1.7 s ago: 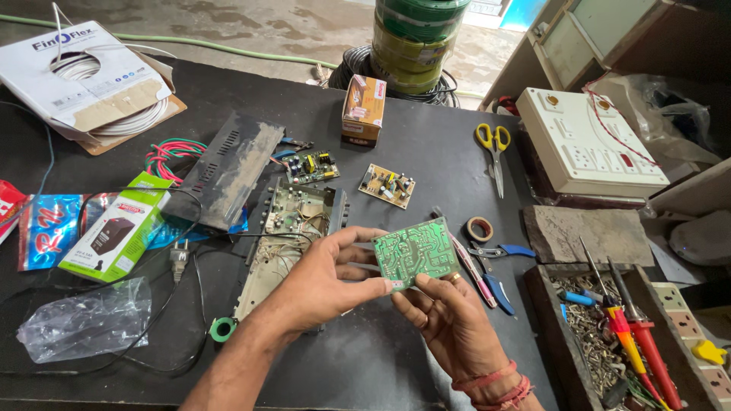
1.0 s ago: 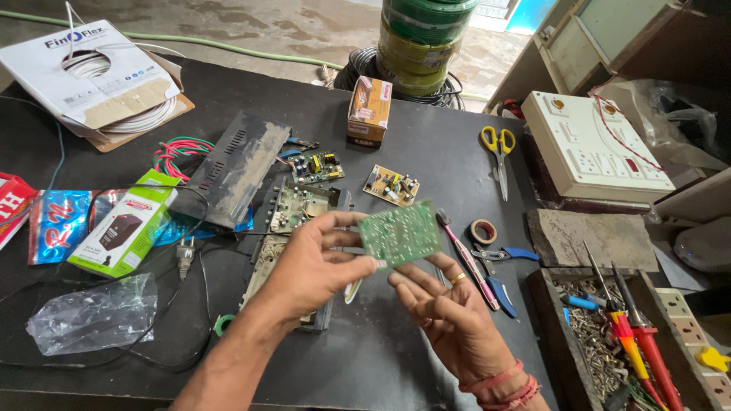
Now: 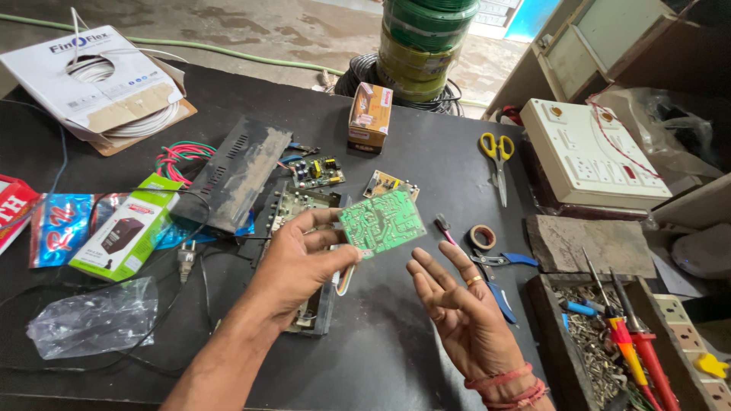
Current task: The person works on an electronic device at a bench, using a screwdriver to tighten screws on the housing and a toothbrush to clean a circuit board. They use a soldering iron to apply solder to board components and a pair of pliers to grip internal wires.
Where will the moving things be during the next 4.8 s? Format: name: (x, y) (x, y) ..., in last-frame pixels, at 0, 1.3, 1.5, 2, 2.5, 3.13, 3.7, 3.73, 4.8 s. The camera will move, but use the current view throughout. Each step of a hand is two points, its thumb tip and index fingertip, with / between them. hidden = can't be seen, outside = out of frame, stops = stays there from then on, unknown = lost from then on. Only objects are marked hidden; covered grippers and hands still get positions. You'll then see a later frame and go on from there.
green-backed circuit board with ribbon cable: (383, 224) (369, 214) (368, 212) (367, 213) (370, 215) (374, 214) (396, 234) (398, 235) (416, 251)
left hand: (356, 252)/(350, 219) (346, 245)/(335, 211) (344, 243)/(324, 207) (344, 243)/(322, 206) (345, 245)/(343, 213) (351, 245)/(347, 205) (367, 260)/(368, 225) (370, 262)/(370, 226) (390, 282)/(386, 245)
right hand: (441, 296)/(441, 244) (444, 285)/(444, 244) (442, 283)/(446, 246) (438, 280)/(446, 243) (436, 282)/(443, 245) (440, 281)/(447, 247) (422, 286)/(422, 255) (420, 286)/(422, 256) (409, 294)/(425, 262)

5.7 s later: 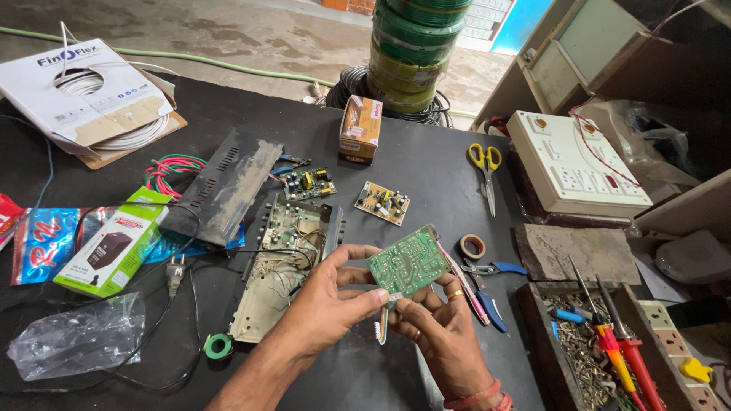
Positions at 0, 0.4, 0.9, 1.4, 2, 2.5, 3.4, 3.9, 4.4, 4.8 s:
green-backed circuit board with ribbon cable: (409, 263) (406, 264) (329, 203) (121, 222) (157, 266) (159, 274) stops
open metal device housing: (286, 267) (286, 267) (286, 267) (286, 267) (247, 291) (322, 335) (281, 351) (354, 311) (326, 306) (332, 301)
left hand: (385, 294)/(380, 258) (381, 293)/(378, 256) (304, 231)/(299, 199) (116, 248)/(89, 214) (143, 310)/(157, 280) (289, 299)/(285, 265) (318, 290)/(266, 293) (260, 296)/(259, 269) (319, 298)/(312, 266) (353, 324)/(346, 310)
right hand: (408, 304)/(421, 274) (422, 305)/(421, 275) (405, 307)/(406, 287) (345, 351)/(340, 299) (324, 363)/(316, 316) outside/(384, 384) (384, 377)/(372, 318) (423, 315)/(422, 299) (393, 332)/(390, 309) (385, 353)/(386, 327)

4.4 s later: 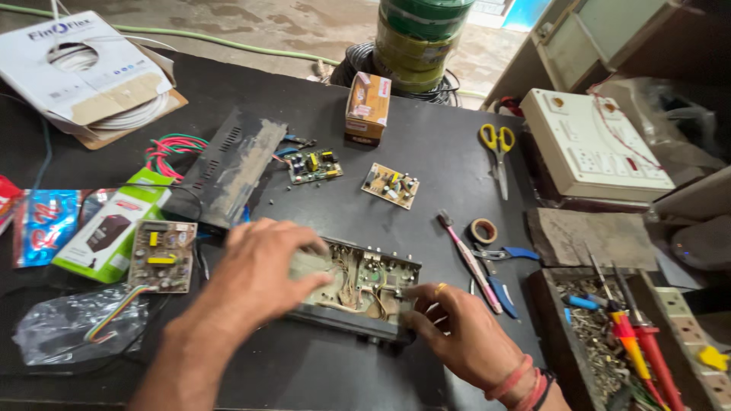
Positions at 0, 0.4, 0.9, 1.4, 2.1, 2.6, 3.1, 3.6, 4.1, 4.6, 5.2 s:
open metal device housing: (348, 291) (348, 286) (342, 305) (341, 307) (340, 309) (341, 313) (347, 311) (347, 318) (348, 315) (338, 317) (329, 319)
yellow and red soldering iron: (621, 325) (621, 325) (621, 325) (621, 325) (621, 325) (621, 325) (621, 325) (628, 326) (632, 325) (649, 291) (489, 338)
left hand: (332, 282)/(325, 249) (367, 307)/(359, 293) (361, 299)/(357, 291) (359, 321)/(358, 312) (363, 334)/(364, 320) (383, 286)/(367, 291) (379, 294)/(372, 293) (374, 300)/(365, 296) (378, 297)/(371, 289) (366, 299)/(364, 293) (364, 300)/(363, 299)
right hand: (408, 316)/(404, 293) (400, 337)/(401, 311) (411, 361)/(401, 337) (430, 301)/(427, 286) (387, 309)/(393, 293) (386, 323)/(377, 304) (584, 283)/(580, 309) (640, 332)/(637, 322) (653, 335)/(652, 320) (668, 285)/(651, 289) (510, 328)/(503, 309)

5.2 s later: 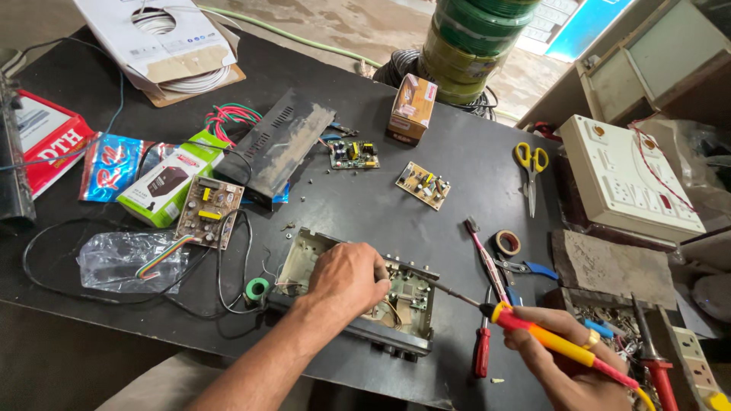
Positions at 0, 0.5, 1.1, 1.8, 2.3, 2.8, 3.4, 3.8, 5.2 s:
yellow and red soldering iron: (516, 324) (495, 321) (483, 320) (484, 323) (479, 324) (477, 325) (476, 327) stops
left hand: (383, 286)/(382, 286) (381, 285)/(382, 287) (383, 289)/(380, 289) (382, 288)/(381, 290) (378, 288)/(381, 288) (376, 286)/(378, 288) (374, 282)/(378, 284) (369, 279)/(371, 282) (373, 272)/(369, 274)
right hand: (522, 335)/(516, 317) (492, 331)/(488, 312) (481, 334)/(479, 314) (487, 331)/(488, 317) (486, 325)/(486, 318) (482, 328)/(484, 317) (482, 329)/(485, 318) (477, 329)/(482, 319) (476, 330)/(479, 320)

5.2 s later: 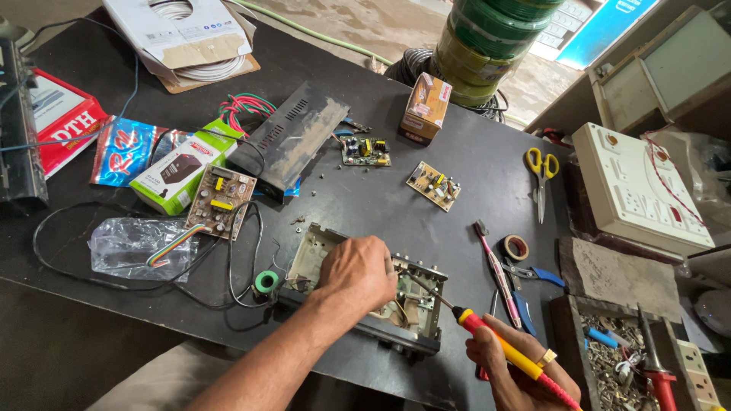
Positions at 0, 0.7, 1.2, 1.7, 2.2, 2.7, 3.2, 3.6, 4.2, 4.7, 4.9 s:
yellow and red soldering iron: (482, 329) (480, 328) (477, 329) (655, 344) (654, 377) (644, 377) stops
left hand: (383, 268)/(379, 270) (380, 274)/(377, 281) (383, 278)/(387, 276) (382, 311)/(385, 302) (370, 301)/(379, 289) (357, 171)/(330, 184) (417, 392)/(397, 346) outside/(440, 373) (375, 357)/(387, 216) (371, 342)/(375, 232) (372, 341)/(375, 234)
right hand: (487, 331)/(489, 321) (485, 330)/(488, 320) (482, 331)/(484, 319) (684, 350)/(646, 335) (703, 400)/(672, 384) (686, 391)/(667, 393) (527, 312)/(535, 338) (501, 308)/(502, 324) (425, 307)/(423, 290) (418, 309)/(407, 288) (419, 307)/(410, 291)

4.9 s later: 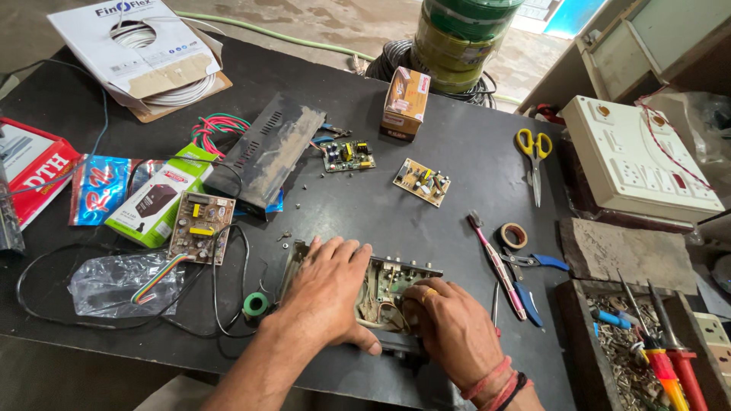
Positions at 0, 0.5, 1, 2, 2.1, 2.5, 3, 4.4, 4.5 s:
pink toothbrush: (498, 266) (498, 266) (498, 266) (498, 266) (498, 266) (500, 259) (505, 257) (441, 290) (437, 296)
right hand: (417, 314)/(406, 299) (410, 311)/(406, 296) (407, 306)/(413, 298) (450, 286)/(455, 278) (480, 285)/(496, 291) (520, 300)/(535, 289) (520, 294)/(535, 284) (477, 296)/(492, 307) (481, 293)/(497, 305)

